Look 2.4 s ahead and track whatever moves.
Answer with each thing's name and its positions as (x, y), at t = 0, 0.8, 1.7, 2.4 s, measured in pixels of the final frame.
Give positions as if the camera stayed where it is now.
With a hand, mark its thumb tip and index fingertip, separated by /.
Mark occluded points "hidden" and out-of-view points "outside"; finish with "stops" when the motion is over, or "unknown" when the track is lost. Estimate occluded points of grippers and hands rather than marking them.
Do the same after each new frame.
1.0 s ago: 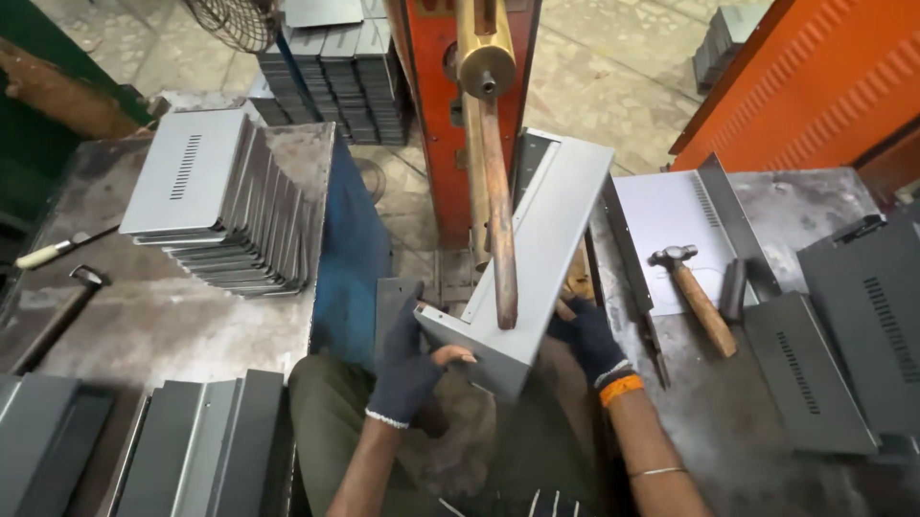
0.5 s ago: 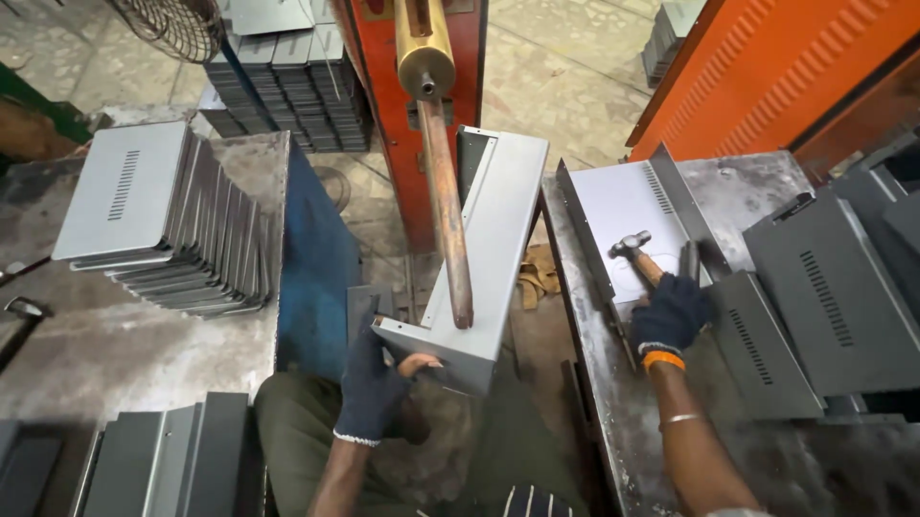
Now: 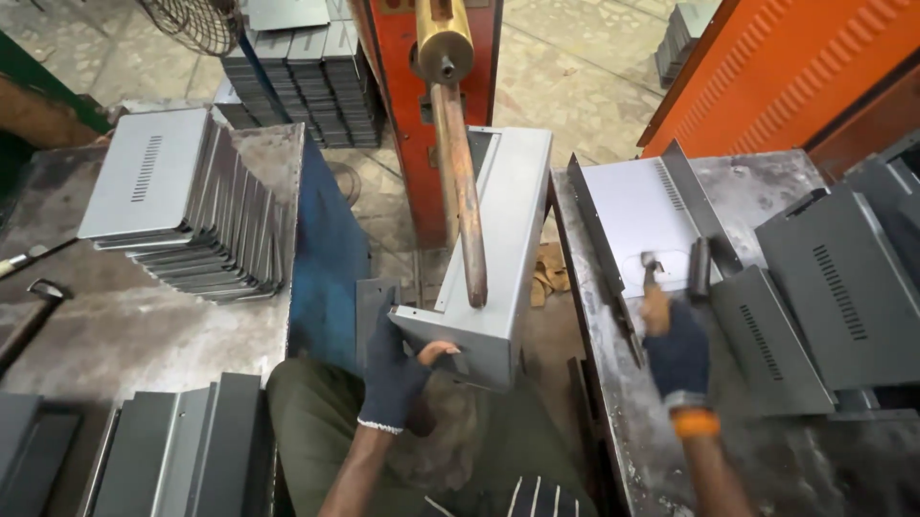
ball-peen hammer with light wooden handle: (657, 307) (557, 400) (576, 368) (632, 347)
left hand: (457, 349)/(404, 296) (467, 350)/(431, 315) (471, 352)/(437, 328) (461, 338)/(405, 300)
right hand: (645, 306)/(660, 311) (578, 442)/(566, 412) (577, 386)/(581, 365) (630, 330)/(618, 338)

